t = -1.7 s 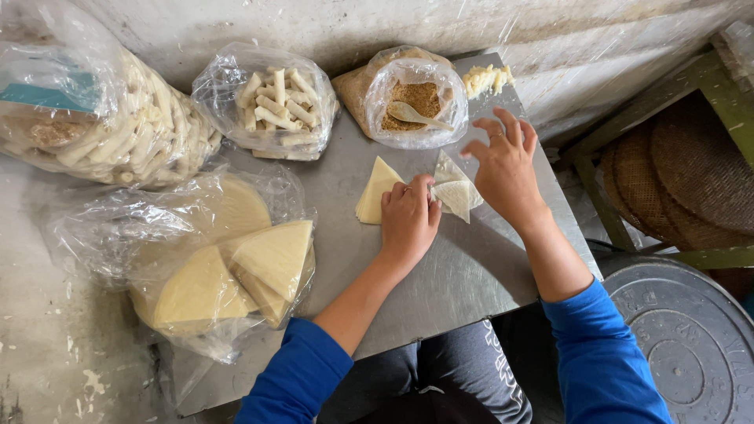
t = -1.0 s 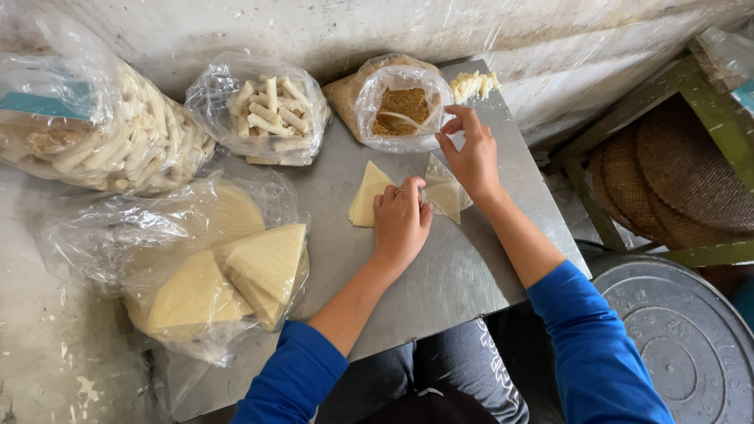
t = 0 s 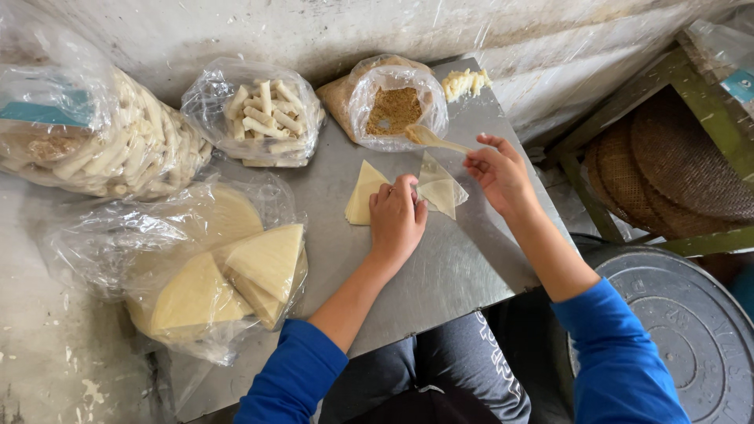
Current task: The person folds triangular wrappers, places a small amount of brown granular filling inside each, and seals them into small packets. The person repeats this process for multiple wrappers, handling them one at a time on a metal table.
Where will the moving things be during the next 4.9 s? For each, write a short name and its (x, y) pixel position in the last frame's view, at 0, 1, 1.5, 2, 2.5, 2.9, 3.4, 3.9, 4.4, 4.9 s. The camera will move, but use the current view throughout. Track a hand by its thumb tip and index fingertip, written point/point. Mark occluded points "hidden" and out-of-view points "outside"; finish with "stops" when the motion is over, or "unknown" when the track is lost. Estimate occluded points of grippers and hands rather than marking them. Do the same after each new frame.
translucent plastic spoon: (436, 141) (461, 185) (400, 120) stops
thin triangular pastry wrapper: (439, 188) (440, 189) (440, 188) (442, 188) (437, 186) (435, 181) (436, 180) (433, 178) (436, 181) (431, 176)
left hand: (422, 202)/(416, 182) (421, 205)/(416, 183) (419, 203)/(417, 180) (425, 215)/(427, 189) (432, 204)/(429, 200) (429, 197)/(429, 192) (429, 199)/(428, 195) (428, 199)/(427, 198) (429, 197)/(421, 194) (424, 193)/(421, 190)
right hand: (478, 152)/(480, 138) (510, 188)/(523, 179) (435, 141)/(449, 106) (460, 196)/(465, 162) (457, 203)/(456, 162) (448, 201)/(444, 165) (439, 190)/(438, 159) (450, 193)/(449, 166) (448, 192)/(460, 158) (444, 188)/(437, 159)

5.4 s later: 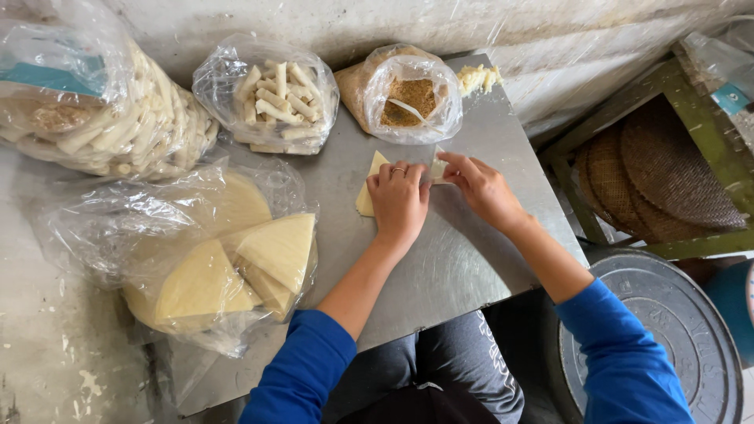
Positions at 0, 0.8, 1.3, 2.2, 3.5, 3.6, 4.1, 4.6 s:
thin triangular pastry wrapper: (438, 170) (435, 158) (437, 148) (269, 138) stops
thin triangular pastry wrapper: hidden hidden hidden (380, 194) (381, 194) (380, 194) (410, 166) (450, 169)
thin triangular pastry wrapper: hidden hidden hidden hidden hidden hidden (416, 161) (463, 157)
left hand: (427, 183)/(423, 171) (414, 175)/(402, 150) (409, 174)/(397, 149) (483, 245)/(502, 254) (484, 252)/(498, 255) (482, 252)/(498, 254) (452, 208)/(447, 198) (417, 165)/(415, 152)
right hand: (450, 180)/(443, 154) (463, 167)/(442, 128) (452, 155)/(443, 113) (385, 205)/(367, 167) (391, 208)/(377, 157) (391, 206)/(376, 158) (432, 156)/(442, 129) (476, 144)/(486, 115)

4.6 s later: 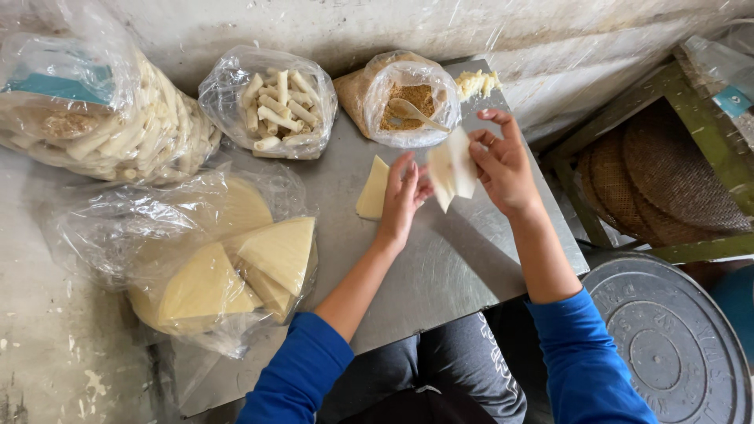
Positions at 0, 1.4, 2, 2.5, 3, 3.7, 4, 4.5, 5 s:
thin triangular pastry wrapper: (449, 172) (402, 176) (456, 193) (458, 197) (458, 200) stops
thin triangular pastry wrapper: (462, 160) (465, 149) (460, 186) (461, 189) stops
left hand: (416, 168)/(415, 156) (401, 168)/(382, 150) (449, 196)/(441, 165) (448, 204)/(439, 180) (445, 211)/(441, 189) stops
right hand: (475, 146)/(485, 117) (480, 170)/(457, 151) (467, 186)/(485, 150) (466, 195)/(488, 158) (467, 199)/(483, 163) (502, 114)/(482, 84) (499, 117)/(480, 97) (497, 114)/(476, 103) (482, 188)/(456, 182)

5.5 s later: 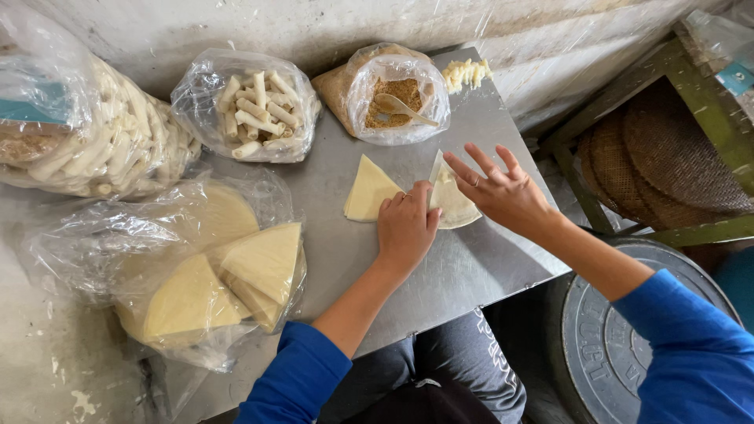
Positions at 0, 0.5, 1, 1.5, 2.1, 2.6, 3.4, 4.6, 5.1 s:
right hand: (486, 184)/(463, 178) (447, 177)/(457, 165) (443, 173)/(461, 152) (445, 175)/(463, 156) (483, 83)/(506, 74) (500, 84)/(524, 64) (444, 165)/(463, 140) (456, 171)/(439, 169) (450, 182)/(454, 158)

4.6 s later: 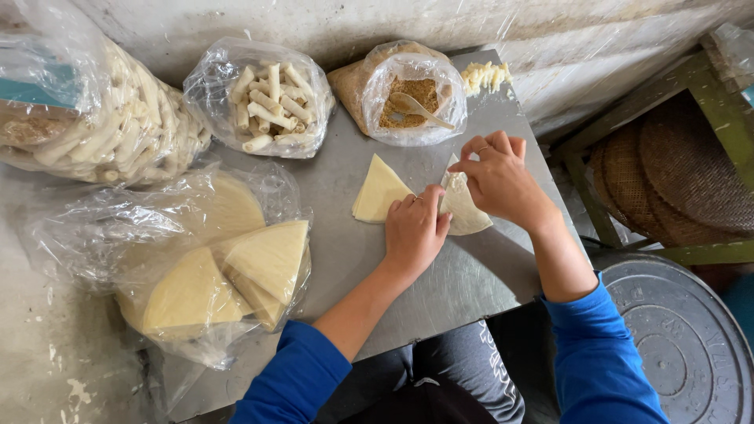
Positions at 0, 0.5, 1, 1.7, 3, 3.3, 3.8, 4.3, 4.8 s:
right hand: (470, 177)/(452, 174) (463, 188)/(469, 163) (473, 177)/(448, 181) (493, 194)/(467, 191) (473, 180)/(485, 149) (460, 186)/(467, 164) (472, 169)/(480, 160) (483, 158)/(466, 159) (457, 222)/(456, 200)

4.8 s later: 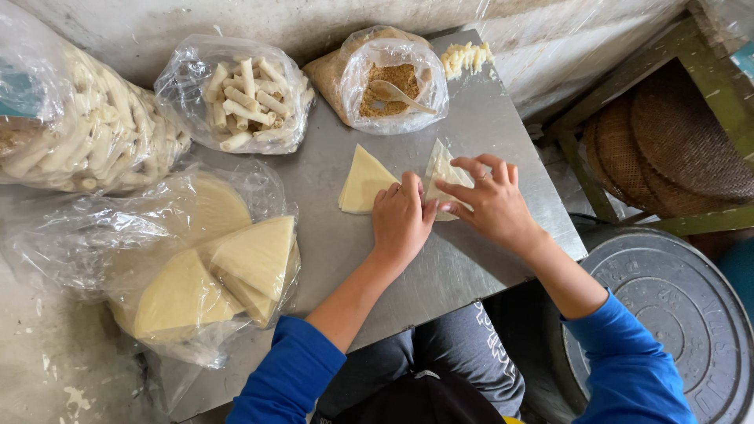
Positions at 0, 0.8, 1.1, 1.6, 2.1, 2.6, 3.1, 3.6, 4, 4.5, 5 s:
translucent plastic spoon: (399, 97) (399, 97) (399, 97) (399, 97) (399, 97) (399, 97) (400, 100) (397, 107) (423, 124) (468, 199) (467, 198)
left hand: (437, 202)/(420, 191) (434, 204)/(424, 174) (434, 203)/(423, 174) (434, 203)/(423, 175) (434, 202)/(422, 183) stops
right hand: (444, 211)/(441, 188) (448, 173)/(427, 166) (452, 174)/(431, 168) (454, 174)/(433, 173) (448, 190)/(429, 169) (448, 126)/(433, 110) (425, 114)/(431, 108) (423, 116)/(422, 109) (459, 138)/(455, 133) (508, 206)/(504, 199) (514, 209)/(512, 204)

